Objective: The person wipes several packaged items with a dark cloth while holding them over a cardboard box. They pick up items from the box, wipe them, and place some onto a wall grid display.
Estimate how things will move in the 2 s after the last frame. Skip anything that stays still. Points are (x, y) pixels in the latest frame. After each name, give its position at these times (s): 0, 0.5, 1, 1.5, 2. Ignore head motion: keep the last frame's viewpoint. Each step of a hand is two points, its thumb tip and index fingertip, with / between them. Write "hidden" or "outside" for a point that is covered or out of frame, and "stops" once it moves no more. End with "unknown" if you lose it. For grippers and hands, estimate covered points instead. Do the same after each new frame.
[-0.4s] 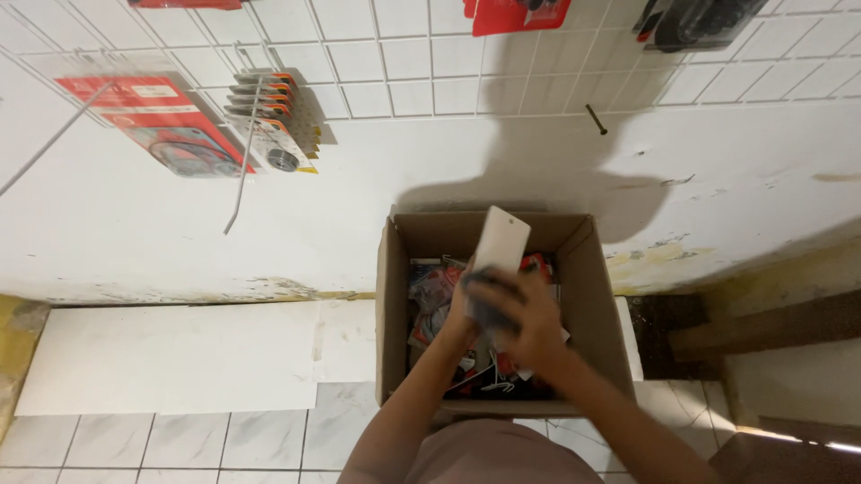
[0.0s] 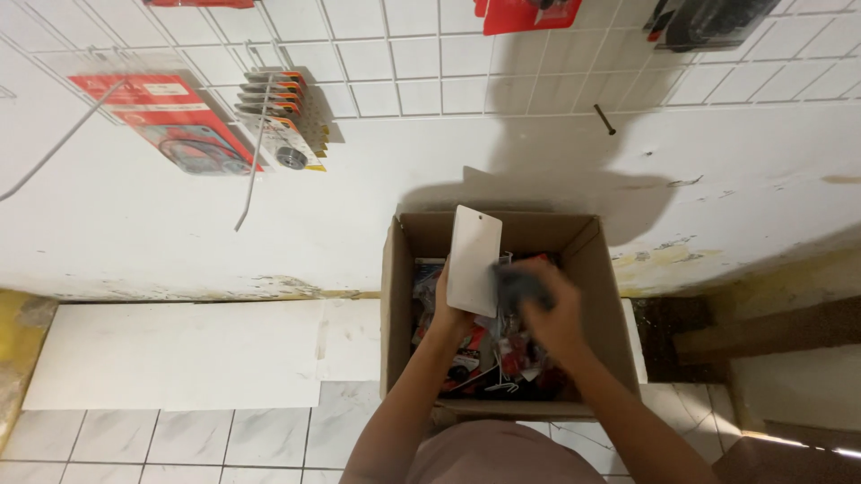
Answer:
white-backed packaged item: (474, 261) (492, 263) (502, 254) (495, 268) (486, 272)
dark grey cloth: (519, 289) (526, 266) (490, 288) (509, 281) (510, 264)
left hand: (453, 256)/(464, 247) (478, 246)/(497, 245) (488, 273)/(490, 260) (489, 254)/(502, 250) (486, 260)/(500, 255)
right hand: (521, 303)/(510, 270) (505, 273)/(516, 247) (502, 300)/(488, 275) (513, 299)/(498, 269) (513, 276)/(494, 262)

